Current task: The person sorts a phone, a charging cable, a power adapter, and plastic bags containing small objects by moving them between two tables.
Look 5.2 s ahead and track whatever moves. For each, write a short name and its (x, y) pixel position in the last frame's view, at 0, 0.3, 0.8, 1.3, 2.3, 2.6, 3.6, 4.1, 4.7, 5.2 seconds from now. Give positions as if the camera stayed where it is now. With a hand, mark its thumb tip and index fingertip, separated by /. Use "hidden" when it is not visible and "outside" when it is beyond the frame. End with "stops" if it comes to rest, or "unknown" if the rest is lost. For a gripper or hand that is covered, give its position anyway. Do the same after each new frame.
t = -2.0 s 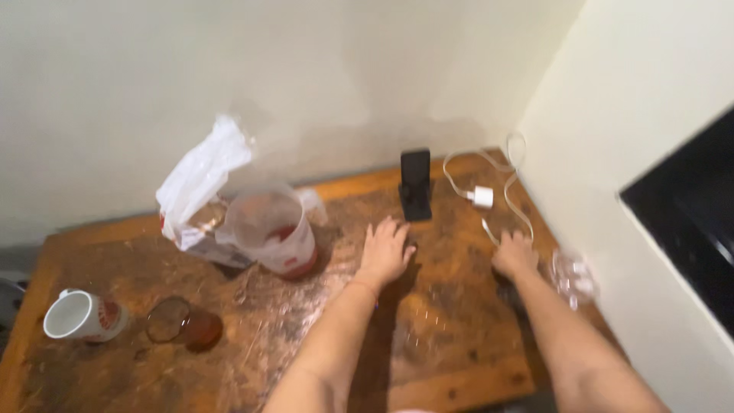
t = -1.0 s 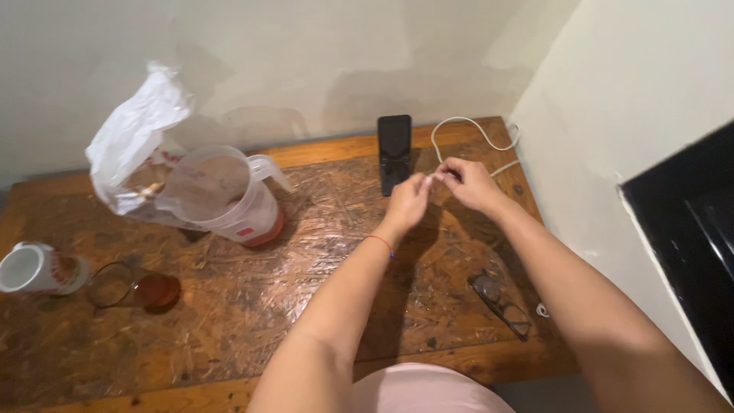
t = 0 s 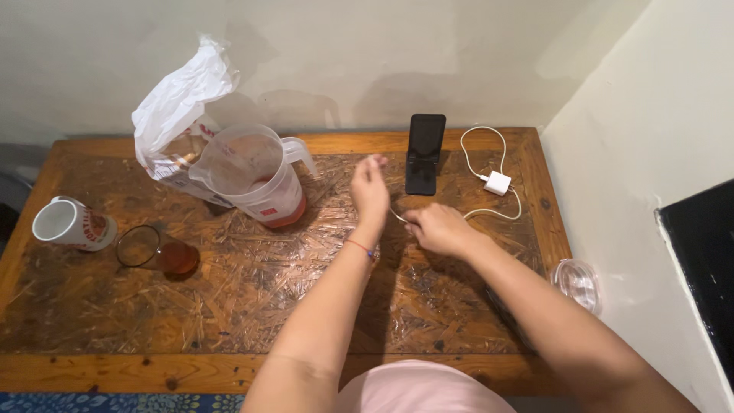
white power adapter with charging cable: (491, 186) (489, 181) (490, 179) (493, 176) (444, 162) (474, 185) (431, 231) (445, 180) (429, 192) (438, 188)
left hand: (372, 159)/(379, 156) (401, 173)/(409, 179) (379, 135)/(390, 129) (413, 175)/(426, 186) (420, 140)/(443, 153) (418, 123)/(428, 119) (431, 107)/(432, 92) (435, 168)/(426, 187) (419, 114)/(432, 109) (430, 157)/(425, 160)
right hand: (406, 227)/(407, 226) (418, 182)/(421, 179) (415, 209)/(412, 205) (432, 158)/(432, 159) (454, 149)/(445, 160) (432, 203)/(433, 206) (441, 181)/(427, 168) (439, 180)/(448, 164) (418, 206)/(416, 172) (429, 209)/(443, 179)

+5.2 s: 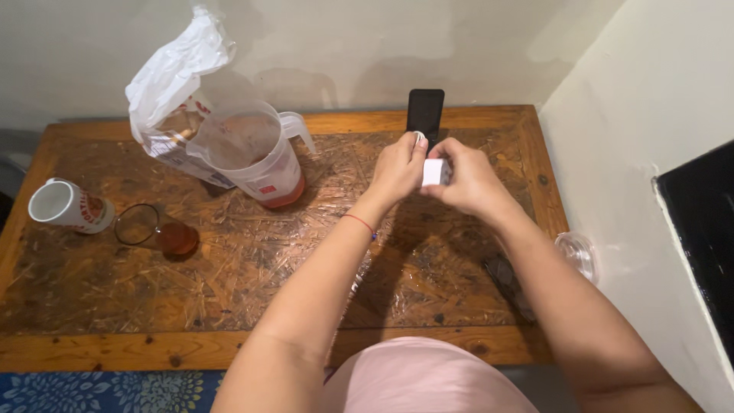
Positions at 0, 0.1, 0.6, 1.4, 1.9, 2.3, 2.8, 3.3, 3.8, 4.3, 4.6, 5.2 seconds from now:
white power adapter with charging cable: (432, 171) (434, 166) (427, 165) (541, 197) (595, 238) (583, 199) (467, 176) (446, 186) (435, 186) (438, 190) (428, 186) (429, 195)
clear oval plastic case: (577, 257) (577, 257) (577, 257) (577, 257) (600, 223) (560, 161) (427, 144) (390, 184) (416, 198) (426, 209) (423, 204) (412, 204)
left hand: (424, 139)/(419, 142) (423, 140)/(424, 149) (420, 153)/(430, 152) (528, 175)/(531, 186) (559, 274)/(583, 211) (551, 203)/(523, 157) (432, 158)/(407, 136) (390, 206)/(387, 164) (410, 220)/(410, 177) (418, 227)/(419, 181) (419, 219)/(411, 157) (417, 221)/(408, 156)
right hand: (423, 192)/(437, 161) (428, 183)/(434, 152) (428, 176)/(418, 149) (541, 190)/(541, 183) (588, 241)/(605, 224) (582, 196)/(581, 185) (477, 175)/(461, 161) (455, 166)/(436, 171) (431, 176)/(426, 181) (432, 194)/(443, 186) (422, 192)/(428, 177) (429, 211)/(421, 187)

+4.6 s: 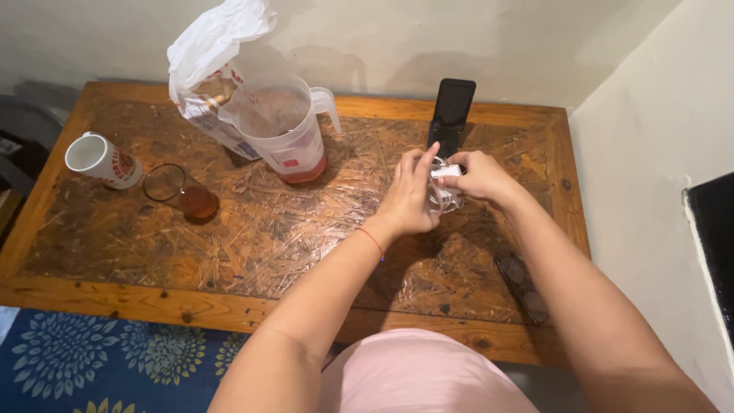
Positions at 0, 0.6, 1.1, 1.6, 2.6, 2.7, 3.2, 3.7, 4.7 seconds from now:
white power adapter with charging cable: (447, 178) (447, 186) (456, 183) (464, 175) (444, 156) (445, 159) (430, 156) (423, 161) (397, 141)
clear oval plastic case: (442, 188) (432, 187) (429, 182) (452, 188) (440, 155) (440, 160) (427, 155) (416, 157) (401, 144)
left hand: (434, 209)/(434, 145) (432, 211)/(430, 143) (423, 200)/(431, 145) (441, 211)/(456, 150) (449, 147)/(430, 126) (444, 149)/(440, 142) (426, 146)/(437, 142) (411, 139)/(431, 152) (411, 131)/(410, 133)
right hand: (440, 183)/(448, 169) (445, 202)/(440, 177) (456, 198)/(450, 175) (459, 170)/(461, 162) (454, 159)/(451, 143) (451, 156)/(450, 140) (445, 153)/(438, 143) (439, 171)/(433, 157) (417, 185)/(431, 171)

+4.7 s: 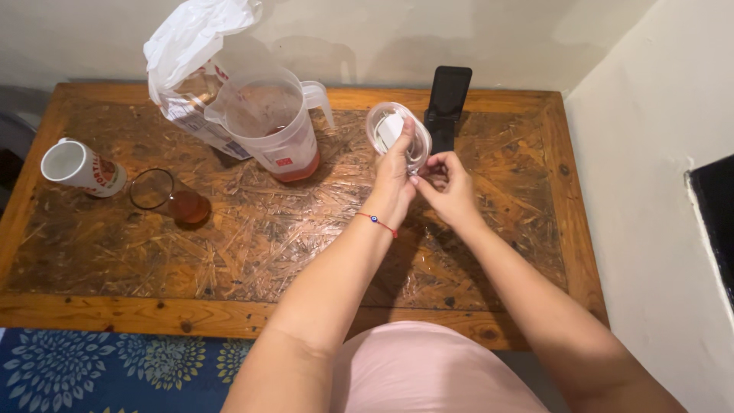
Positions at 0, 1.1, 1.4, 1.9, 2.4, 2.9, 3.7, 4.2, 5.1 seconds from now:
white power adapter with charging cable: (393, 133) (433, 199) (435, 195) (401, 158) (372, 160) (338, 174) (80, 244) outside outside
clear oval plastic case: (398, 137) (433, 204) (433, 199) (398, 160) (372, 163) (335, 176) (78, 246) outside outside
black flip phone: (445, 108) (445, 108) (445, 108) (445, 108) (446, 96) (370, 146) outside outside outside
left hand: (407, 123)/(406, 125) (443, 224)/(451, 185) (439, 223)/(447, 188) (395, 144)/(391, 154) (370, 148)/(352, 149) (335, 161)/(324, 159) (55, 237)/(71, 228) outside outside
right hand: (414, 178)/(428, 164) (455, 155)/(459, 154) (450, 156)/(451, 156) (461, 115)/(483, 102) (458, 100)/(454, 99) (421, 133)/(422, 129) (96, 181)/(91, 173) outside outside

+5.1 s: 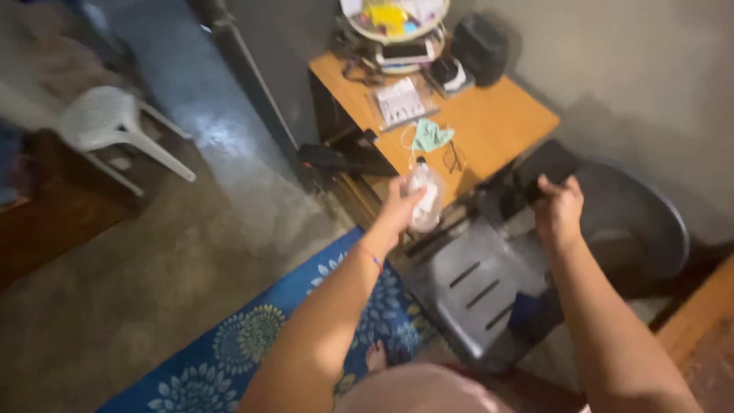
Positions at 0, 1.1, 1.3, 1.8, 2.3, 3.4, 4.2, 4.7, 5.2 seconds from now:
white power adapter with charging cable: (425, 198) outside outside outside outside outside stops
clear oval plastic case: (423, 198) outside outside outside outside outside stops
black flip phone: (530, 181) (457, 11) (456, 4) outside stops
clear plastic bag with small items on a card: (400, 103) (400, 103) (400, 103) (400, 103) (400, 103) (372, 80) (367, 80) (368, 34) (419, 84)
thin wire-frame eyeglasses: (453, 158) (453, 158) (453, 158) (453, 158) (453, 158) (453, 158) (453, 158) (453, 158) (398, 148)
left hand: (424, 189)/(408, 178) (435, 98)/(428, 94) (438, 91)/(435, 91) (448, 91)/(454, 101) (444, 82)/(446, 83) (357, 68)/(345, 61) (350, 91)/(352, 94) (356, 66)/(364, 76) (385, 122)/(397, 114)
right hand: (543, 179)/(552, 171) (507, 91)/(511, 86) (507, 90)/(510, 87) (475, 82)/(467, 82) (446, 87)/(452, 88) (398, 92)/(408, 83) (397, 69)/(396, 71) (394, 54)/(396, 52) (451, 106)/(450, 103)

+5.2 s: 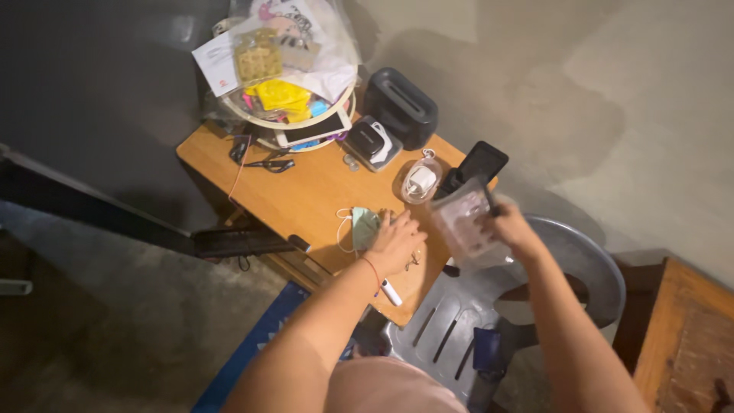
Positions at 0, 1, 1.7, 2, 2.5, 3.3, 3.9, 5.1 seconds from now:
clear plastic bag with small items on a card: (469, 226) (451, 255) (469, 269) stops
mint green face mask: (365, 227) (359, 246) (384, 228) (393, 224) (421, 219) (422, 193) (429, 198) (435, 200)
thin wire-frame eyeglasses: (413, 258) (404, 236) (406, 246) stops
left hand: (407, 246)/(421, 235) (390, 219)/(397, 216) (373, 230)/(369, 222) (392, 209)/(390, 206) (399, 177)/(389, 167) (415, 180)/(419, 178) (419, 171)/(429, 177) (437, 194)/(427, 185)
right hand: (483, 221)/(477, 213) (449, 241)/(451, 223) (387, 238)/(396, 214) (409, 223)/(398, 196) (429, 192)/(418, 194) (442, 178)/(433, 178) (445, 187)/(439, 173) (443, 232)/(445, 223)

